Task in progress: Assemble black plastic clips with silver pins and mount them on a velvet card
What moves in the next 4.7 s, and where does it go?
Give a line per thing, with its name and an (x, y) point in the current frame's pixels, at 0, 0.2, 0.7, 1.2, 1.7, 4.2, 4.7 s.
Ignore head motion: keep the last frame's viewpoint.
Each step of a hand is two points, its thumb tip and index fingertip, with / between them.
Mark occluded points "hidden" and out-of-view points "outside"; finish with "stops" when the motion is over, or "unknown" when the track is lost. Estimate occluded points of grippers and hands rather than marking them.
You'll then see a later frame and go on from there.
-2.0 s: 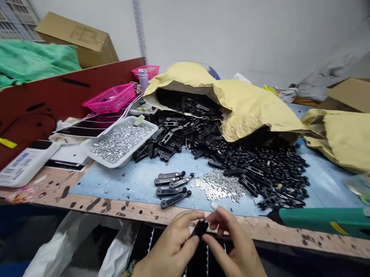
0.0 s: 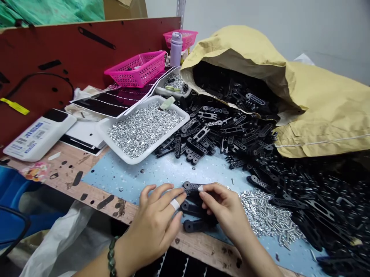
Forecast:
black plastic clip: hidden hidden hidden hidden hidden (104, 245) (214, 203)
left hand: (174, 210)/(188, 195) (174, 213)/(189, 197) (180, 212)/(191, 195) (186, 198)/(188, 178) (189, 203)/(197, 188) (122, 242)/(135, 215) (233, 219)/(216, 213)
right hand: (201, 191)/(199, 193) (195, 189)/(193, 191) (196, 190)/(199, 190) (201, 188)/(201, 192) (200, 182)/(198, 186) (209, 162)/(203, 157) (295, 167)/(288, 160)

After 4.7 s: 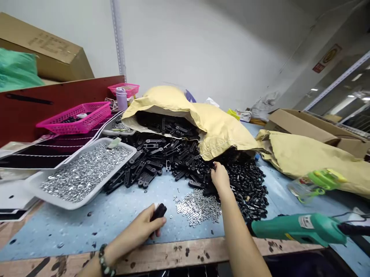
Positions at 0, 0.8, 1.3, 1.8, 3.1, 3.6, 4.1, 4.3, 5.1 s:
black plastic clip: (158, 212) (158, 215) (166, 208) (166, 212) (162, 230) stops
black plastic clip: hidden hidden hidden hidden (182, 172) (177, 203) (163, 199) (172, 192) (173, 201)
left hand: (170, 217)/(162, 221) (164, 218)/(166, 214) (168, 210)/(163, 212) (168, 214)/(171, 212) (186, 178)/(187, 173) (177, 191)/(179, 190) (168, 191)/(167, 190) (176, 194)/(175, 196) (175, 201)/(169, 208)
right hand: (210, 168)/(207, 165) (172, 209)/(171, 205) (176, 211)/(174, 205) (185, 203)/(182, 198) (209, 177)/(208, 174) (188, 197)/(185, 191) (211, 164)/(209, 160) (196, 178)/(189, 173) (182, 199)/(185, 197)

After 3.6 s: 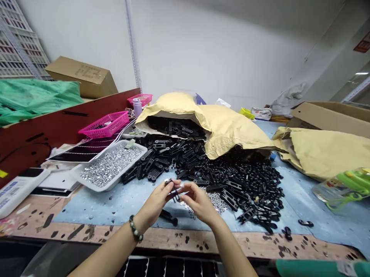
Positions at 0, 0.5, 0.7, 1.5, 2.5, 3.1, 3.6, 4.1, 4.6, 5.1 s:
black plastic clip: (174, 192) (163, 184) (170, 180) (166, 186) (168, 195) (166, 195) (165, 195) (163, 196) (163, 195) (162, 202)
left hand: (174, 181)/(178, 182) (168, 182)/(169, 183) (176, 186)/(176, 188) (175, 192)/(170, 197) (175, 204)/(180, 201) (172, 199)/(177, 199) (170, 200)/(176, 201) (169, 200)/(175, 201) (168, 198)/(175, 201) (177, 188)/(182, 182)
right hand: (187, 189)/(185, 184) (215, 162)/(213, 159) (197, 174)/(191, 169) (182, 190)/(185, 189) (182, 206)/(179, 205) (178, 203)/(175, 204) (176, 206)/(172, 206) (176, 205)/(172, 205) (174, 207)/(171, 209) (201, 184)/(197, 182)

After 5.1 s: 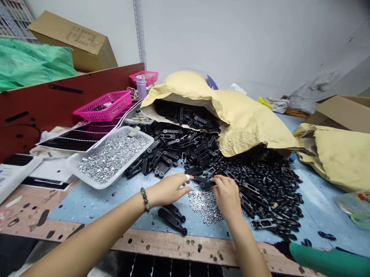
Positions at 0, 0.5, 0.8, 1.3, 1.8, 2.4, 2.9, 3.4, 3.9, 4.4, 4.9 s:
black plastic clip: (199, 179) (219, 173) (222, 174) (220, 172) (198, 172) (187, 184) (191, 189) (180, 187) (181, 203) stops
left hand: (191, 189)/(195, 181) (200, 171)/(209, 164) (213, 164)/(212, 167) (220, 180)/(215, 181) (201, 176)/(198, 175) (187, 189)/(191, 185) (191, 195)/(187, 197) (181, 189)/(185, 188) (181, 202)/(186, 202) (200, 168)/(201, 174) (200, 175)/(198, 176)
right hand: (216, 184)/(211, 180) (223, 177)/(223, 173) (225, 175)/(224, 170) (229, 162)/(227, 158) (219, 169)/(215, 170) (195, 188)/(191, 181) (197, 190)/(197, 188) (189, 201)/(195, 192) (199, 192)/(198, 187) (224, 170)/(220, 165) (219, 169)/(216, 167)

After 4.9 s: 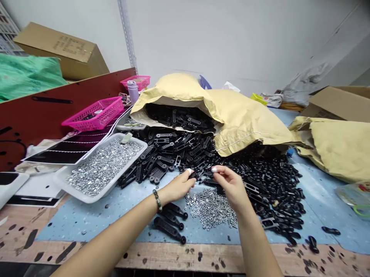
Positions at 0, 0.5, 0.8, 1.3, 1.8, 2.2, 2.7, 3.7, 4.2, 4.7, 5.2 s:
black plastic clip: (193, 175) (187, 186) (170, 179) (180, 195) (173, 208) (170, 215) stops
black plastic clip: hidden hidden hidden hidden (181, 180) (184, 176) (191, 176) (178, 188) (174, 188) (177, 202) (180, 208)
left hand: (195, 180)/(194, 181) (192, 190)/(189, 190) (177, 178)/(175, 180) (186, 195)/(190, 192) (174, 204)/(178, 203) (189, 179)/(191, 177) (196, 180)/(198, 176) (180, 190)/(177, 191) (174, 189)/(179, 191) (177, 202)/(185, 199) (193, 182)/(195, 188)
right hand: (215, 172)/(212, 170) (194, 187)/(193, 185) (184, 195)/(184, 194) (194, 199)/(189, 198) (189, 182)/(183, 177) (198, 176)/(195, 180) (223, 165)/(219, 158) (188, 216)/(188, 212) (187, 198)/(189, 189) (190, 210)/(182, 209) (200, 190)/(195, 194)

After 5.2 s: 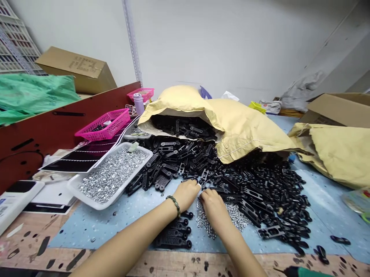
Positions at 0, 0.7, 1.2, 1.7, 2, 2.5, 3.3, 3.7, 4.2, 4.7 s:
green electric screwdriver: (318, 273) (318, 273) (318, 273) (318, 273) (318, 273) (318, 273) (318, 273) (318, 273) (318, 273) (279, 243)
black plastic clip: (185, 215) (176, 205) (183, 214) (178, 210) stops
left hand: (197, 189)/(199, 194) (176, 217)/(178, 222) (181, 212)/(187, 209) (196, 185)/(197, 190) (180, 198)/(182, 195) (173, 232)/(177, 236) (172, 233)/(175, 237) (174, 234)/(177, 239) unknown
right hand: (204, 196)/(200, 201) (186, 209)/(183, 216) (202, 190)/(195, 192) (202, 199)/(198, 200) (185, 225)/(182, 230) (203, 210)/(199, 209) (195, 224)/(194, 226) (185, 244)/(178, 249) unknown

